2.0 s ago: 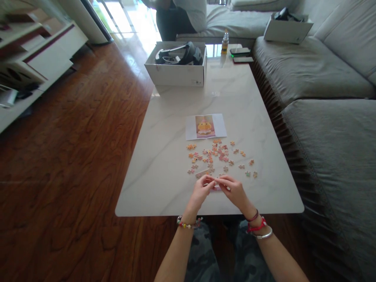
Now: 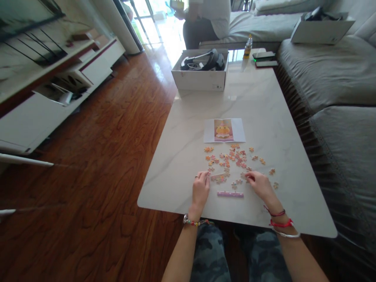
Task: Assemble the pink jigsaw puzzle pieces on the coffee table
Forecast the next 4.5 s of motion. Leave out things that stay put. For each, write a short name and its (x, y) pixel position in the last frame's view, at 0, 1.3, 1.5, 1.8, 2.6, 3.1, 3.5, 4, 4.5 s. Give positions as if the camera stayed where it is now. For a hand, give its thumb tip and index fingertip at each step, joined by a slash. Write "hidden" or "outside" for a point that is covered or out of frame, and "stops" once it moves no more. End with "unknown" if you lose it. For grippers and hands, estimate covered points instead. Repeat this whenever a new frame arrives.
left hand: (209, 178)/(211, 173) (226, 176)/(227, 171) (218, 181)/(219, 176) (219, 184)/(220, 178) (231, 184)/(232, 179) (233, 185)/(234, 181) (222, 181)/(224, 178) (217, 176)/(219, 172) (228, 170)/(224, 168)
right hand: (248, 177)/(244, 177) (251, 180)/(250, 180) (254, 179)/(253, 180) (244, 179)/(240, 179) (285, 185)/(283, 178) (275, 184)/(275, 183) (258, 178)/(255, 178) (270, 183)/(269, 185) (243, 176)/(239, 173)

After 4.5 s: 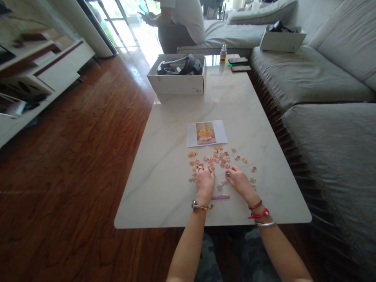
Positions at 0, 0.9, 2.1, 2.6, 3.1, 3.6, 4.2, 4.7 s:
purple strip of joined puzzle pieces: (219, 197) (219, 197) (222, 195) (216, 198) (211, 202) stops
left hand: (212, 173)/(209, 172) (226, 176)/(228, 177) (219, 199)/(219, 195) (212, 202)/(213, 201) (208, 188)/(207, 180) (211, 180)/(213, 176) (210, 180)/(212, 176) (206, 181)/(208, 178)
right hand: (227, 178)/(224, 175) (242, 183)/(239, 180) (246, 183)/(244, 178) (241, 183)/(242, 183) (230, 165)/(228, 165) (225, 175)/(222, 173) (221, 180)/(217, 175) (219, 180)/(213, 176)

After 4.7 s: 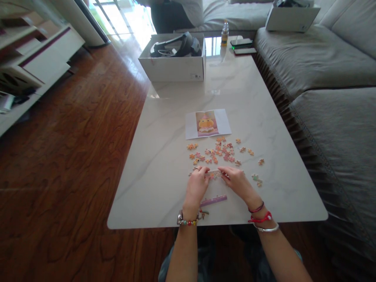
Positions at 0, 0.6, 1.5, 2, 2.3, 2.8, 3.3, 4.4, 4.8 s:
small pink puzzle piece: hidden hidden hidden (197, 168) (197, 170) hidden hidden (205, 135) (204, 136)
small pink puzzle piece: hidden hidden hidden hidden hidden hidden (230, 168) (209, 132) (207, 132)
left hand: (208, 176)/(210, 172) (220, 178)/(222, 175) (205, 173)/(207, 170) (196, 173)/(199, 170) (198, 174)/(200, 171) (204, 175)/(207, 171) (202, 173)/(205, 170) (207, 135)/(208, 136) (205, 137)/(208, 135)
right hand: (223, 175)/(217, 170) (234, 169)/(228, 163) (237, 170)/(235, 166) (232, 169)/(232, 168) (231, 169)/(231, 169) (242, 172)/(239, 169) (230, 169)/(230, 169) (210, 133)/(209, 135) (209, 132)/(208, 134)

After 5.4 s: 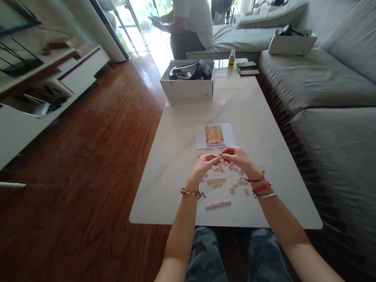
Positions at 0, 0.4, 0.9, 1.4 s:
small pink puzzle piece: (219, 158) (218, 169) (213, 179) (212, 177)
small pink puzzle piece: (222, 156) (221, 169) (223, 185) (225, 179)
left hand: (219, 160)/(221, 161) (221, 172)/(222, 173) (213, 181)/(215, 181) (211, 181)/(214, 180)
right hand: (222, 157)/(221, 158) (222, 170)/(220, 171) (223, 188)/(224, 189) (226, 181)/(226, 182)

